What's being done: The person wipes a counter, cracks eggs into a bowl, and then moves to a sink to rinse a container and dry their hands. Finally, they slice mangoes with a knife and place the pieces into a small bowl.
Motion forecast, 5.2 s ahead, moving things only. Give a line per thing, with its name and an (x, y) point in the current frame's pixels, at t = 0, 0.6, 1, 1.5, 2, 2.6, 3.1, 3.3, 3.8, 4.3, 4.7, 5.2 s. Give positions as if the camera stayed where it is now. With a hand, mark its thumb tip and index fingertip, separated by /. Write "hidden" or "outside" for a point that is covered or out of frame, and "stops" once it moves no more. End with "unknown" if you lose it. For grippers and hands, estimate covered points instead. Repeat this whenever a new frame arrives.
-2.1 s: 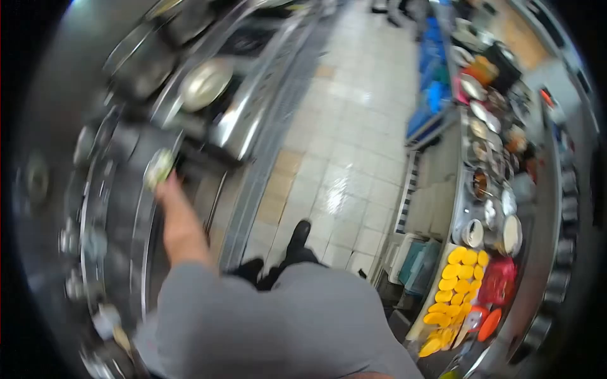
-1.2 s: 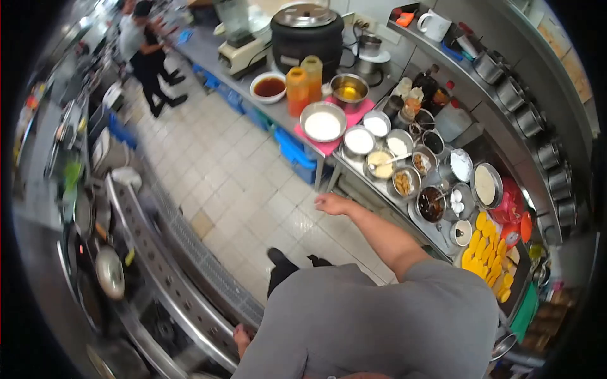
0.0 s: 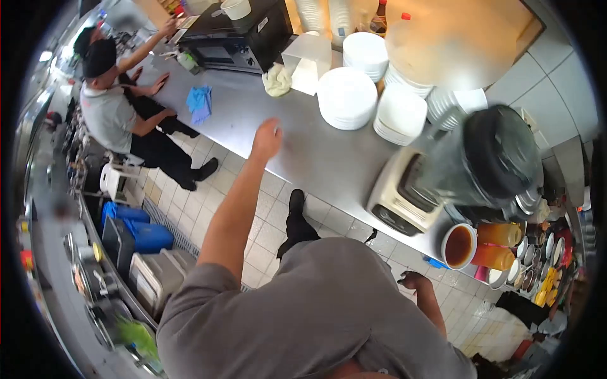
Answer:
pale yellow cloth: (277, 81) (292, 104) (308, 116) (258, 101) (231, 94) stops
round white plate: (347, 92) (347, 92) (347, 92) (352, 96) (319, 133) (291, 143) stops
white paper napkin: (305, 76) (305, 76) (305, 76) (305, 76) (305, 76) (305, 73) (288, 137) (288, 133) (282, 128) hidden hidden hidden
round white bowl: (467, 94) (467, 94) (467, 94) (467, 94) (467, 94) (467, 94) (476, 100) (477, 82) (382, 45) (287, 131) stops
left hand: (279, 129)/(277, 120) (289, 114)/(286, 107) (309, 133)/(311, 123) (252, 112)/(255, 103) (300, 86)/(306, 82) (303, 78)/(303, 75) (285, 153)/(286, 148) (281, 155)/(286, 145) (264, 125)/(266, 125) (266, 136)/(272, 128) (299, 167)/(293, 146) (454, 289)/(469, 280)
right hand: (397, 282)/(402, 276) (353, 100)/(362, 109) (358, 109)/(370, 116) (360, 115)/(369, 121) (324, 153)/(331, 147) (331, 142)/(334, 141) (459, 101)/(461, 106) (471, 93)/(474, 96) (372, 79)/(367, 80) (280, 161)/(276, 151) (381, 295)/(392, 287) (444, 318)/(449, 315)

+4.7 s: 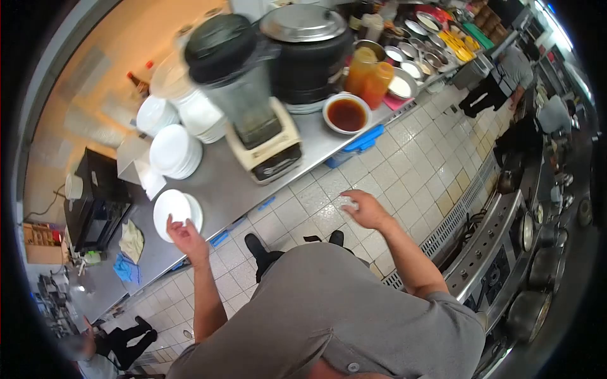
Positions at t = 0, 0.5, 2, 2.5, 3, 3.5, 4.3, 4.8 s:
white egg: hidden hidden (455, 44) (464, 97) (458, 150) (428, 232) (224, 255) (238, 212)
small brown dried food pieces: hidden hidden hidden hidden hidden (364, 173) (181, 217) (181, 217)
left hand: (189, 221)/(172, 215) (374, 134)/(372, 115) (451, 39)/(450, 40) (462, 95)/(460, 95) (456, 150)/(452, 149) (431, 230)/(418, 234) (214, 266)/(216, 266) (173, 239)/(178, 239)
right hand: (343, 209)/(342, 195) (417, 155)/(417, 149) outside outside outside (381, 168)/(384, 170) (228, 261)/(216, 255) (241, 215)/(234, 202)

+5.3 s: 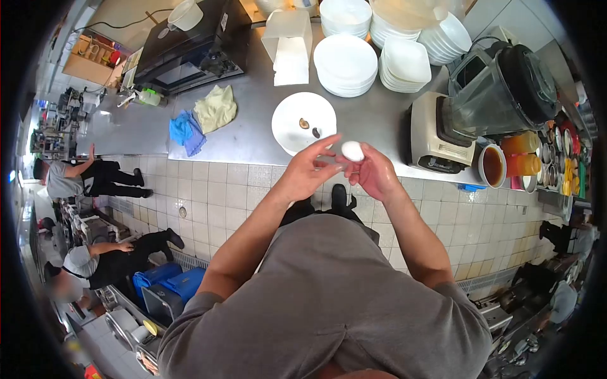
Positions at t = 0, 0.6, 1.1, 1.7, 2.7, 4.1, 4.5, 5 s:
white egg: (352, 151) (307, 125) (306, 125) (295, 126) (447, 225) (560, 223) (543, 248) (553, 245)
left hand: (337, 164)/(339, 139) (307, 131)/(311, 121) (304, 131)/(307, 123) (288, 124)/(295, 116) (436, 227)/(439, 217) (568, 210)/(566, 210) (579, 199)/(577, 199) (589, 199)/(588, 200)
right hand: (365, 143)/(349, 146) (311, 128)/(312, 123) (308, 131)/(311, 122) (303, 133)/(303, 122) (449, 229)/(456, 219) (560, 222)/(560, 220) (545, 244)/(543, 246) (555, 241)/(553, 242)

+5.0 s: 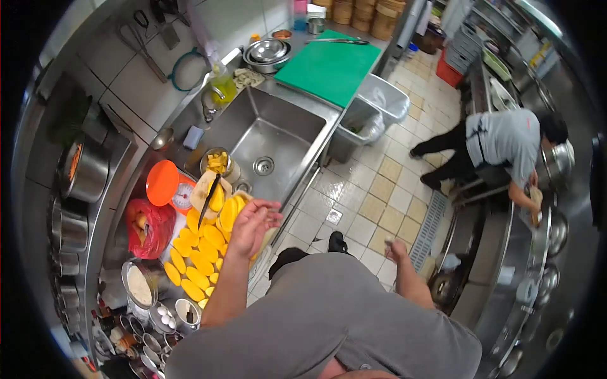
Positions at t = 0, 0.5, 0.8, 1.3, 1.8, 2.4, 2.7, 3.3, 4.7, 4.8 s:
small steel bowl: (217, 163) (217, 163) (217, 163) (217, 163) (217, 163) (224, 165) (293, 115) (384, 97) (262, 47) (262, 47)
steel faucet: (209, 98) (209, 98) (213, 111) (213, 109) (213, 102) stops
left hand: (261, 210)/(269, 204) (266, 141)/(271, 138) (263, 134)/(266, 133) (235, 139)/(233, 139) (247, 130)/(253, 134) (228, 172)/(228, 178) (292, 128)/(290, 127) (313, 126)/(312, 128) (266, 141)/(266, 139) (250, 138)/(251, 137)
right hand: (385, 240)/(386, 242) (303, 108)/(299, 104) (221, 112)/(221, 120) (243, 144)/(246, 149) (232, 104)/(222, 98) (278, 127)/(271, 126) (316, 99)/(315, 104) (389, 90)/(390, 92) (219, 93)/(216, 99) (224, 114)/(224, 118)

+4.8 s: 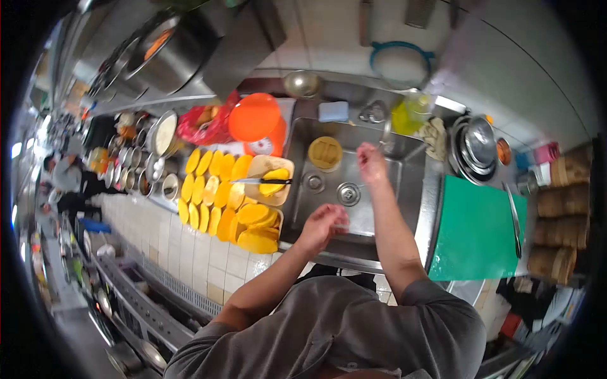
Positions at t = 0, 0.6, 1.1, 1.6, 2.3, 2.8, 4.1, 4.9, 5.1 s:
pale lavender towel: (460, 62) (460, 62) (460, 62) (451, 61) (457, 98) (473, 84) (440, 90) stops
square bowl heaped with mango slices: (258, 227) (258, 227) (258, 227) (258, 227) (258, 227) (258, 227) (262, 228) (380, 251) (430, 258)
square beige bowl: (269, 180) (269, 180) (269, 180) (269, 180) (269, 180) (269, 180) (309, 177) (475, 249) (476, 244)
small black-handled knife: (265, 181) (265, 181) (265, 181) (265, 181) (265, 181) (265, 181) (331, 164) (490, 270) (495, 288)
peeled mango piece: (274, 182) (274, 182) (274, 182) (274, 182) (274, 182) (274, 182) (309, 181) (469, 248) (467, 245)
left hand: (339, 211)/(344, 210) (362, 185)/(357, 193) (356, 224)/(354, 215) (430, 145)/(426, 136) (496, 28)/(500, 33) (494, 49)/(478, 48) (240, 241)/(248, 239) (366, 272)/(369, 265) (417, 277)/(419, 271)
right hand: (375, 140)/(370, 142) (379, 133)/(380, 117) (423, 148)/(429, 153) (472, 53)/(477, 57) (532, 42)/(519, 40) (504, 81)/(500, 59) (325, 181)/(328, 178) (482, 271)/(477, 270) (496, 289)/(492, 286)

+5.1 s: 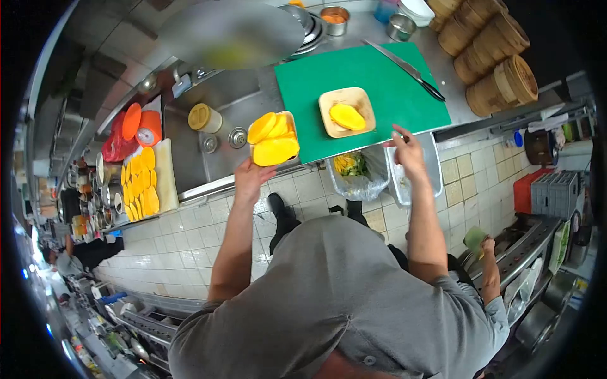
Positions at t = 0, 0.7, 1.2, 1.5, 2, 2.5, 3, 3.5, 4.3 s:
square bowl heaped with mango slices: (273, 138) (314, 128) stops
square beige bowl: (347, 112) (347, 112) (347, 112) (347, 112) (347, 112) (356, 101) (413, 113) (420, 112) (420, 112)
small black-handled knife: (405, 139) (441, 152) (454, 184) (475, 169) (448, 148) (381, 87) (433, 108) (442, 123) (435, 114)
peeled mango piece: (347, 117) (347, 117) (355, 116) (355, 92) (370, 128) (340, 130) (379, 141) (404, 117) (402, 111)
left hand: (256, 159)/(264, 154) (315, 115)/(318, 100) (360, 114)/(368, 108) (375, 97)/(378, 83) (395, 106)/(392, 111) (362, 111)/(359, 111) (404, 118)/(400, 117) (431, 99)/(423, 97) (414, 92)/(419, 96)
right hand: (397, 135)/(392, 137) (441, 156)/(441, 153) (454, 182)/(451, 180) (471, 175)/(470, 171) (462, 157)/(457, 144) (391, 101)/(392, 98) (442, 120)/(440, 115) (464, 134)/(459, 127) (453, 122)/(447, 117)

